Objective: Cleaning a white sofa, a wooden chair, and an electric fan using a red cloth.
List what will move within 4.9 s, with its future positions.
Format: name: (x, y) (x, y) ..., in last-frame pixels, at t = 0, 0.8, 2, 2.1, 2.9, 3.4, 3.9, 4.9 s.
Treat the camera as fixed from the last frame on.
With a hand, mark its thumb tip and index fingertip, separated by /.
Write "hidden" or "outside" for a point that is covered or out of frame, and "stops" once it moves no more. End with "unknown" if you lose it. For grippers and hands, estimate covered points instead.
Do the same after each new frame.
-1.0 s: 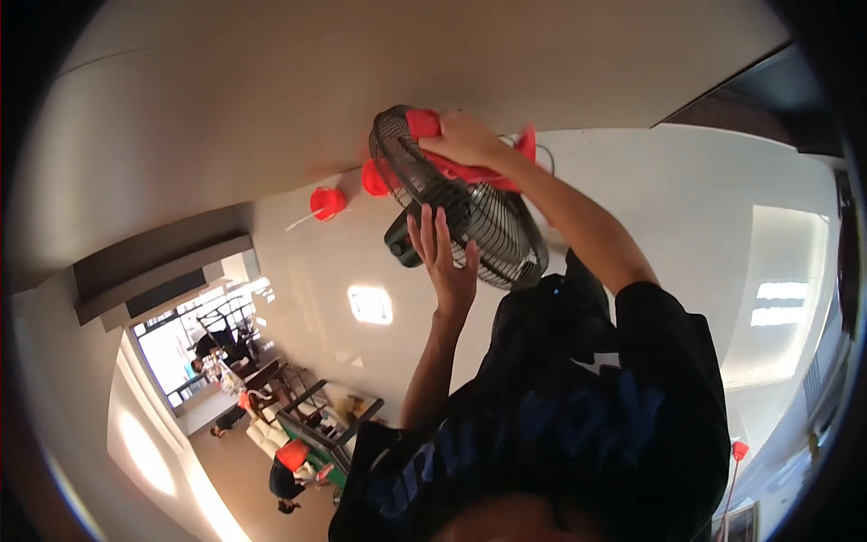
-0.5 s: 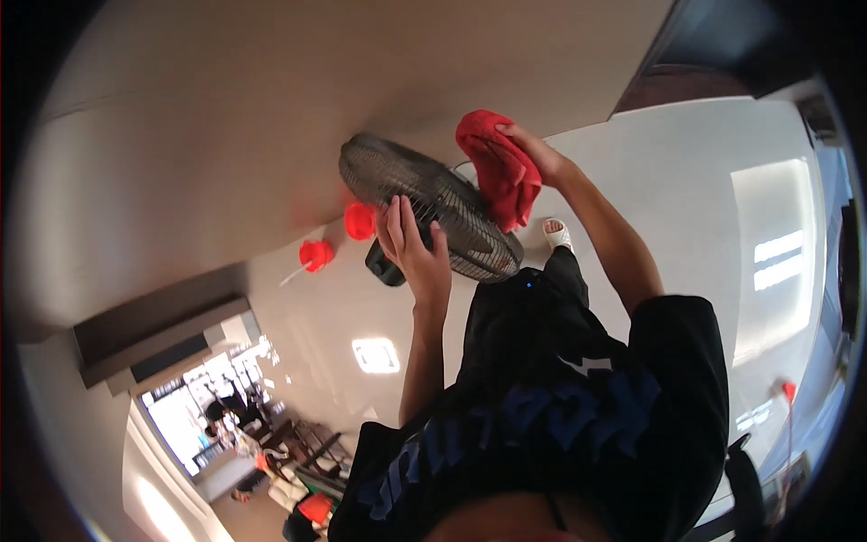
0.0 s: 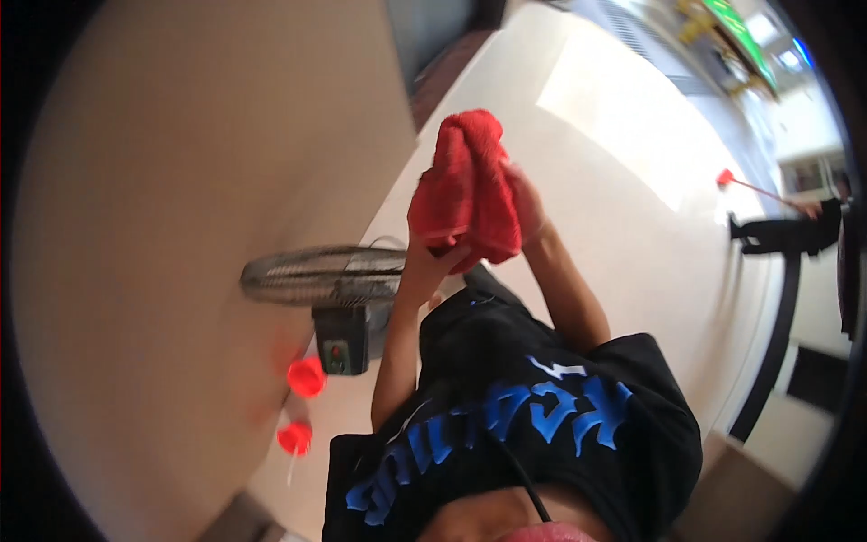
red cloth: (467, 187) (311, 307) (307, 277) (298, 274) (266, 235) (255, 273) (257, 279) (320, 296)
left hand: (463, 252)/(447, 221) (317, 345)/(316, 304) (341, 257)/(307, 266) (331, 255)/(302, 262) (260, 242)/(260, 248) (247, 261)/(243, 264) (269, 278)/(256, 279) (337, 303)/(308, 301)
right hand: (500, 158)/(453, 157) (445, 306)/(428, 297) (382, 299)/(374, 245) (383, 300)/(374, 248) (387, 300)/(385, 247) (393, 312)/(385, 261) (396, 317)/(384, 263) (395, 308)/(388, 255)

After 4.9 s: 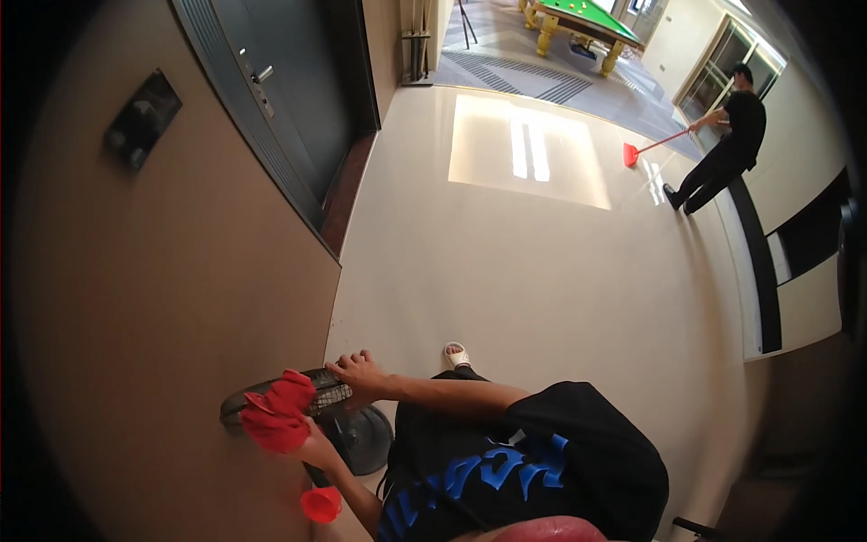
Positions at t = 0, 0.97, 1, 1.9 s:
red cloth: (278, 412) (254, 411) (260, 417) (280, 389)
left hand: (296, 415)/(269, 417) (256, 414)/(253, 421) (264, 417)/(259, 422) (274, 408)/(259, 405)

